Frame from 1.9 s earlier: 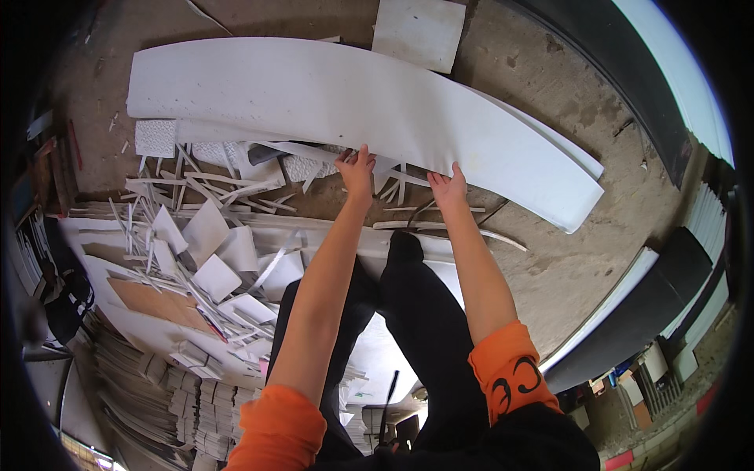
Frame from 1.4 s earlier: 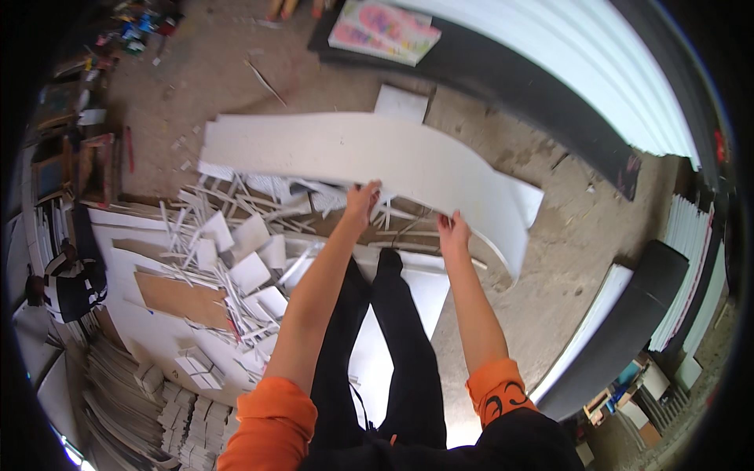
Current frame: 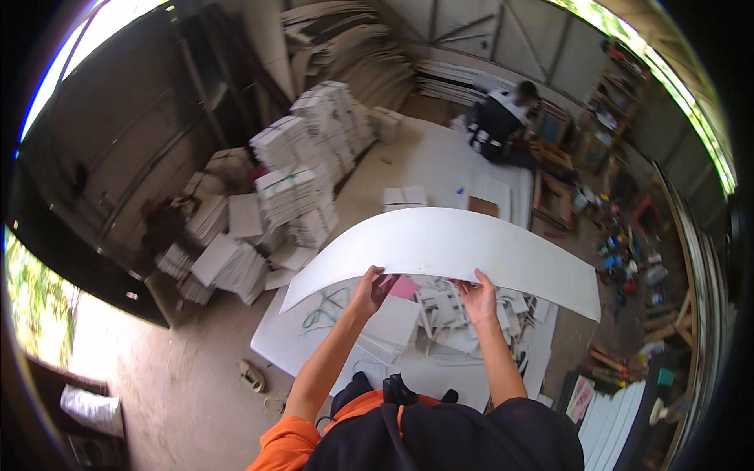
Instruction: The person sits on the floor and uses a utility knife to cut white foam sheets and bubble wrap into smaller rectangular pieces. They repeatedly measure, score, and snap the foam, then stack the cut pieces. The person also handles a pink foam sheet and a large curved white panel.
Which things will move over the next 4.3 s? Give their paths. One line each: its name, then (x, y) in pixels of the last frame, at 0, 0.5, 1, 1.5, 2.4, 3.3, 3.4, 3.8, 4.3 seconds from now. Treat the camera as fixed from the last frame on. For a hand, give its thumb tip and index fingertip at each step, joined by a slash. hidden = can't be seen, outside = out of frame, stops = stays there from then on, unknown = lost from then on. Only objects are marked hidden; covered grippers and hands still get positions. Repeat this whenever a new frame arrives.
long white foam panel: (438, 241) (237, 188) (210, 150) (293, 113) (434, 111) (492, 88) (502, 92) (545, 131) (564, 176)
left hand: (384, 267)/(387, 267) (214, 216)/(226, 216) (194, 175)/(203, 178) (257, 119)/(265, 123) (400, 102)/(403, 108) (450, 94)/(459, 93) (457, 95)/(467, 94) (508, 105)/(521, 104) (531, 151)/(545, 143)
right hand: (480, 270)/(476, 265) (315, 175)/(312, 174) (271, 146)/(272, 144) (327, 128)/(334, 126) (446, 149)/(450, 147) (486, 97)/(502, 99) (494, 99)/(509, 104) (535, 132)/(543, 137) (558, 175)/(564, 184)

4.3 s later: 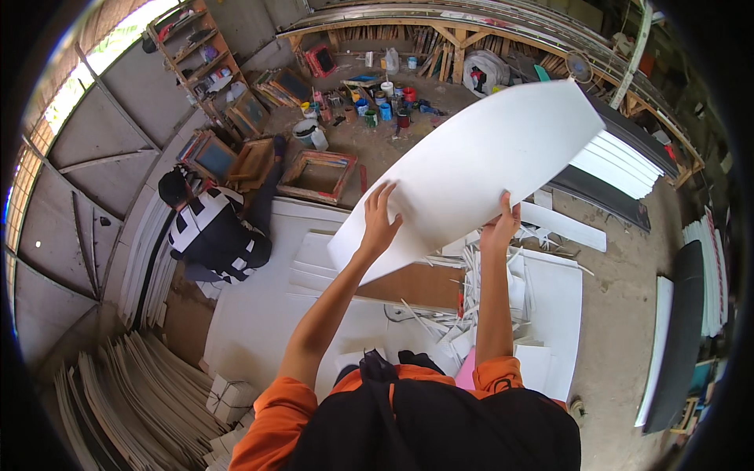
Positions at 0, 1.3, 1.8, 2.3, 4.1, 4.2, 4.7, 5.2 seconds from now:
long white foam panel: (459, 174) (445, 215) (462, 239) (446, 272) (469, 307) (469, 307) (469, 307) (434, 272)
pink foam sheet: (467, 370) (467, 370) (467, 370) (467, 370) (481, 359) (481, 356) (452, 271) (409, 264)
black pen: hidden hidden hidden hidden (462, 386) (464, 384) (471, 301) (436, 268)
left hand: (396, 218)/(391, 187) (381, 238)/(376, 237) (431, 252)/(427, 249) (430, 285)/(432, 286) (469, 354)/(472, 351) (468, 351)/(471, 348) (413, 266)/(413, 262) (365, 262)/(360, 257)
right hand: (504, 195)/(509, 188) (535, 257)/(532, 256) (508, 277)/(507, 276) (476, 310)/(482, 308) (473, 391)/(475, 388) (475, 388)/(477, 384) (463, 294)/(473, 293) (429, 267)/(433, 265)

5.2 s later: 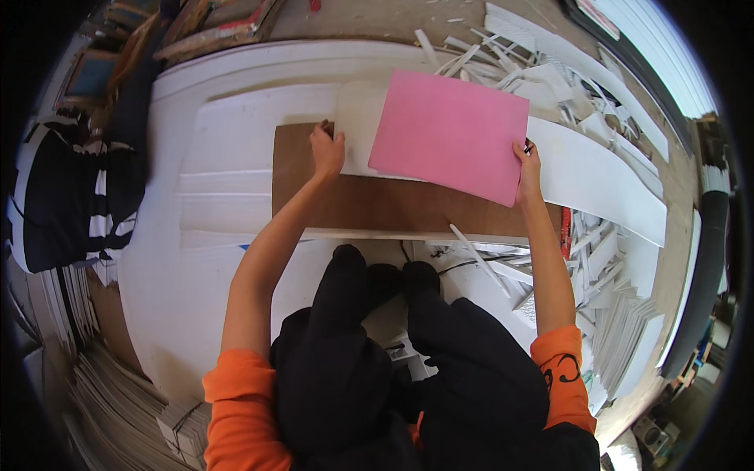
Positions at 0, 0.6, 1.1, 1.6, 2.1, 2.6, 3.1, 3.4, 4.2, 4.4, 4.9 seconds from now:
long white foam panel: (536, 159) (494, 166) (490, 165) (504, 175) stops
pink foam sheet: (451, 134) (421, 169) (407, 170) (405, 169) (404, 173) (405, 172) (404, 167) (407, 166) (405, 170) (405, 168) (387, 162)
black pen: (528, 148) (492, 166) (481, 168) (479, 169) (479, 172) (479, 170) (481, 165) (482, 163) (479, 164) (482, 161) (384, 128)
left hand: (342, 135)/(327, 125) (337, 166)/(326, 155) (337, 129)/(326, 120) (351, 161)/(336, 135) (351, 164)/(335, 138) (352, 162)/(336, 137) (350, 172)/(339, 138) (351, 172)/(340, 139) (349, 173)/(335, 139) (345, 169)/(327, 138) (317, 207)/(310, 186)
right hand: (515, 144)/(517, 139) (478, 162)/(483, 154) (462, 174)/(480, 155) (458, 177)/(478, 155) (459, 181)/(478, 160) (459, 179)/(479, 160) (461, 174)/(479, 155) (462, 173)/(479, 154) (459, 176)/(478, 156) (475, 167)/(487, 148) (391, 138)/(383, 134)

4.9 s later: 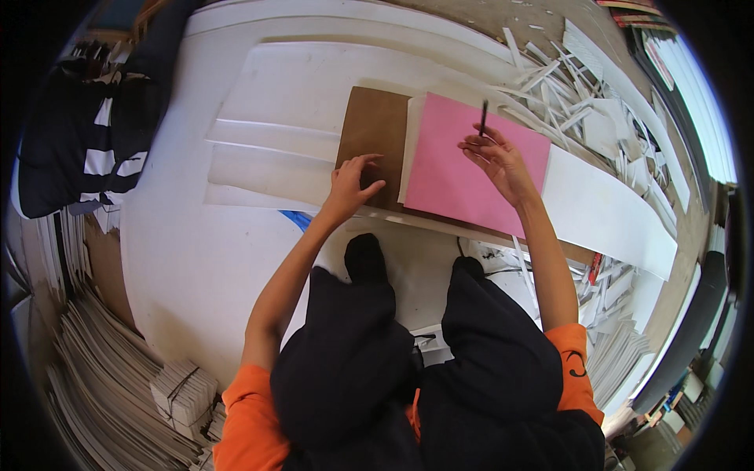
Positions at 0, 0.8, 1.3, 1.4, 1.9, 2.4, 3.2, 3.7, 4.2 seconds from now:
black pen: (483, 122) (424, 162) (410, 172) (409, 175) (413, 156) (416, 154) (418, 136) (417, 133) (424, 108)
left hand: (382, 184)/(377, 158) (411, 209)/(389, 176) (407, 207)/(388, 176) (408, 207)/(388, 176) (410, 208)/(386, 178) (411, 195)/(390, 164) (414, 188)/(390, 157) (416, 169)/(396, 138) (423, 157)/(400, 125)
right hand: (490, 136)/(478, 128) (413, 183)/(416, 176) (411, 194)/(410, 182) (411, 194)/(410, 183) (414, 174)/(415, 161) (414, 174)/(415, 162) (417, 154)/(417, 141) (417, 148)/(417, 134) (423, 126)/(424, 113)

